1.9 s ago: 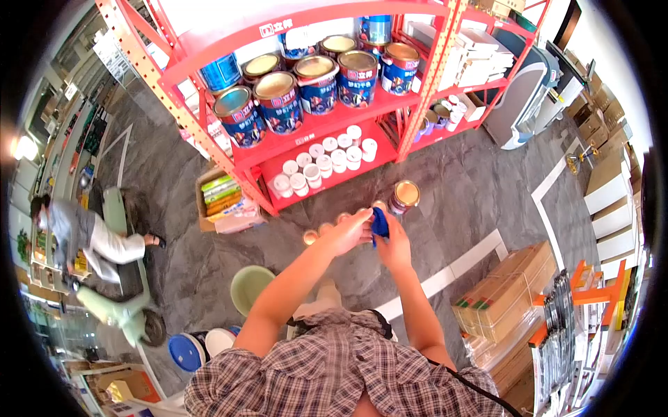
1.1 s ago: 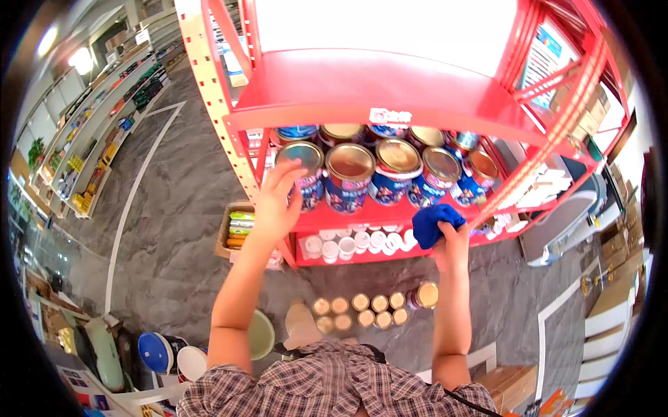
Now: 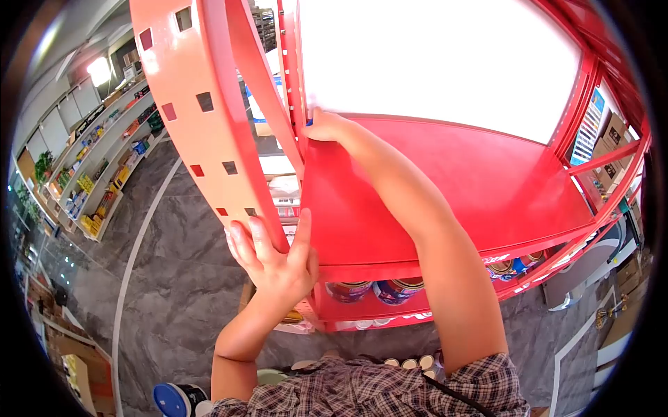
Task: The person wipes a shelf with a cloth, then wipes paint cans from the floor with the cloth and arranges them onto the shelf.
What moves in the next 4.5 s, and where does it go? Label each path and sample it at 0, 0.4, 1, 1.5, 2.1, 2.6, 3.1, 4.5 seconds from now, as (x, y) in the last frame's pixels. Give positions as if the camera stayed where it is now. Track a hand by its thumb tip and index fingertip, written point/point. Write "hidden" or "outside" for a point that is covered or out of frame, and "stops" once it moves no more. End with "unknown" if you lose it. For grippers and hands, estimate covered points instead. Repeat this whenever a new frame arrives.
blue cloth: (310, 122) (359, 119) (336, 134) (312, 152) (367, 160) (455, 184) (341, 211) (454, 208)
left hand: (297, 243)/(306, 214) (294, 244)/(302, 216) (292, 245)/(297, 219) (295, 265)/(280, 239) (320, 276)/(340, 250) (316, 272)/(327, 237) (305, 284)/(318, 254) (436, 229)/(439, 209)
right hand: (306, 130)/(313, 116) (352, 132)/(353, 119) (319, 151)/(322, 137) (296, 173)/(294, 160) (341, 183)/(346, 158) (438, 205)/(433, 188) (325, 246)/(318, 214) (442, 232)/(437, 206)

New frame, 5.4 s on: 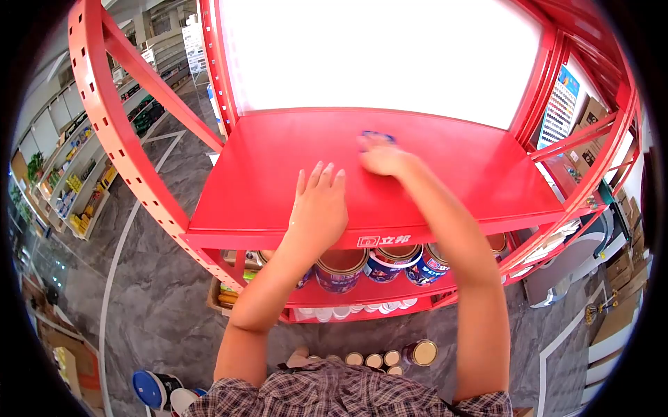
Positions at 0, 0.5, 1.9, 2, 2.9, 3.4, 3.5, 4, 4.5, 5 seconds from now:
blue cloth: (378, 138) (396, 124) (433, 120) (399, 115) (432, 149) (429, 186) (481, 188) (457, 203) (466, 203) (522, 191)
left hand: (339, 192)/(337, 171) (328, 193)/(325, 169) (331, 190)/(328, 169) (332, 189)/(329, 169) (384, 201)/(384, 179) (400, 203)/(401, 185) (398, 204)/(401, 188) (396, 207)/(403, 194) (438, 214)/(447, 200) (461, 205)/(468, 191)
right hand: (361, 155)/(361, 138) (378, 136)/(382, 123) (416, 127)/(419, 119) (385, 127)/(385, 118) (422, 162)/(417, 149) (425, 207)/(419, 182) (470, 203)/(468, 184) (444, 221)/(446, 204) (456, 219)/(453, 202) (511, 203)/(509, 188)

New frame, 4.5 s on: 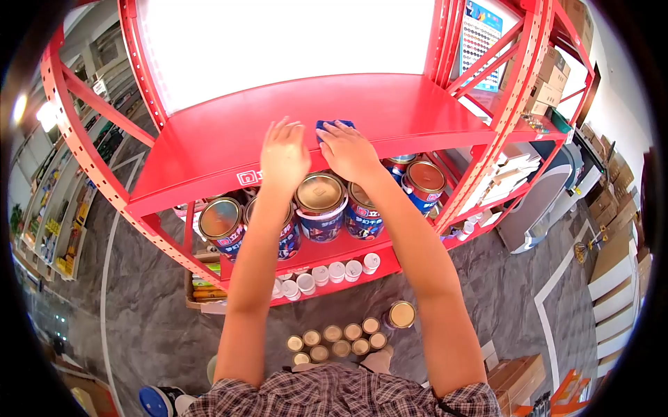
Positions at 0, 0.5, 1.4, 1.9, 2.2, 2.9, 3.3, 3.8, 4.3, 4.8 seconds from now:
blue cloth: (334, 127) (423, 115) (334, 91) (349, 79) (337, 75) (354, 77) (393, 89) (449, 110) (473, 122) (438, 116)
left hand: (297, 139)/(303, 125) (332, 131)/(338, 118) (337, 118)/(329, 104) (339, 118)/(331, 104) (338, 120)/(331, 105) (336, 119)/(330, 106) (340, 116)/(333, 103) (361, 119)/(363, 113) (383, 163)/(391, 150) (417, 153)/(423, 137)
right hand: (325, 143)/(324, 130) (411, 128)/(409, 115) (325, 105)/(320, 96) (337, 90)/(335, 83) (329, 85)/(327, 79) (350, 86)/(346, 80) (391, 100)/(382, 92) (444, 123)/(438, 113) (467, 130)/(464, 120) (434, 126)/(428, 117)

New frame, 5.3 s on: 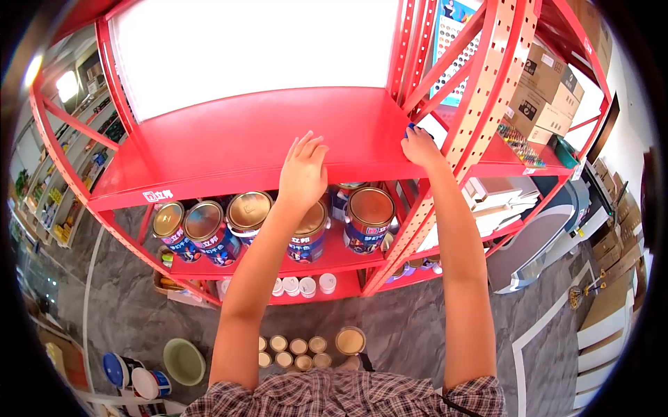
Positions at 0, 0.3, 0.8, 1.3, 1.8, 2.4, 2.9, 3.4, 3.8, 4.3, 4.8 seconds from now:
blue cloth: (416, 130) (370, 113) (391, 100) (370, 91) (295, 95) (339, 103) (354, 154) (415, 153) (283, 158) (172, 174) (149, 180)
left hand: (319, 163)/(324, 148) (321, 145)/(320, 133) (324, 137)/(314, 128) (319, 134)/(309, 126) (318, 135)/(308, 125) (314, 134)/(305, 112) (322, 205)/(331, 187) (288, 250)/(297, 232) (230, 269)/(234, 251) (162, 278)/(159, 262) (169, 299)/(166, 286)
right hand: (402, 139)/(409, 130) (352, 123)/(355, 112) (382, 105)/(388, 100) (359, 97)/(360, 91) (288, 105)/(286, 99) (325, 115)/(327, 105) (350, 183)/(344, 154) (390, 182)/(405, 156) (276, 189)/(268, 169) (175, 202)/(162, 185) (154, 205)/(140, 190)

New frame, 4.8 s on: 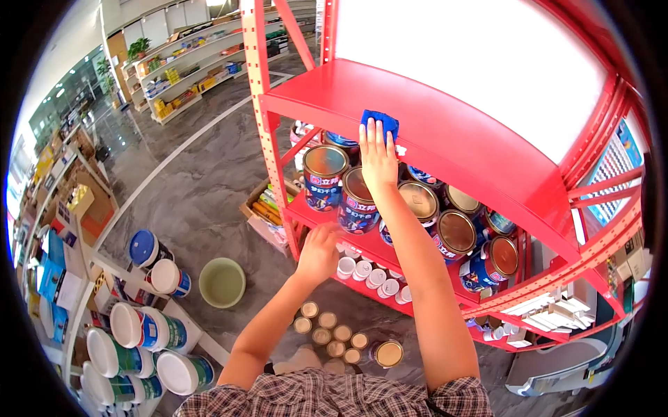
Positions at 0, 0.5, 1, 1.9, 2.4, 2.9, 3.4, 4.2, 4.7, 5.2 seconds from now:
blue cloth: (380, 123) (318, 102) (279, 92) (245, 247) (265, 278) (279, 309) hidden hidden hidden (281, 328)
small red and blue paint can with gold lid: (303, 325) (303, 325) (303, 325) (303, 325) (303, 325) (303, 325) (303, 325) (303, 325) (290, 322) (290, 322)
left hand: (331, 246)/(341, 233) (274, 216)/(281, 203) (237, 198)/(242, 188) (239, 245)/(248, 228) (266, 276)/(274, 271) (266, 312)/(279, 308) (254, 295)/(261, 294) (271, 307)/(274, 299) (284, 313)/(280, 306) (283, 314)/(282, 308)
right hand: (367, 149)/(363, 126) (308, 126)/(302, 104) (271, 114)/(267, 94) (252, 256)/(247, 241) (266, 290)/(262, 269) (274, 302)/(279, 304) (285, 316)/(291, 311) (285, 325)/(292, 318) (283, 324)/(292, 313) (282, 318)/(296, 314)

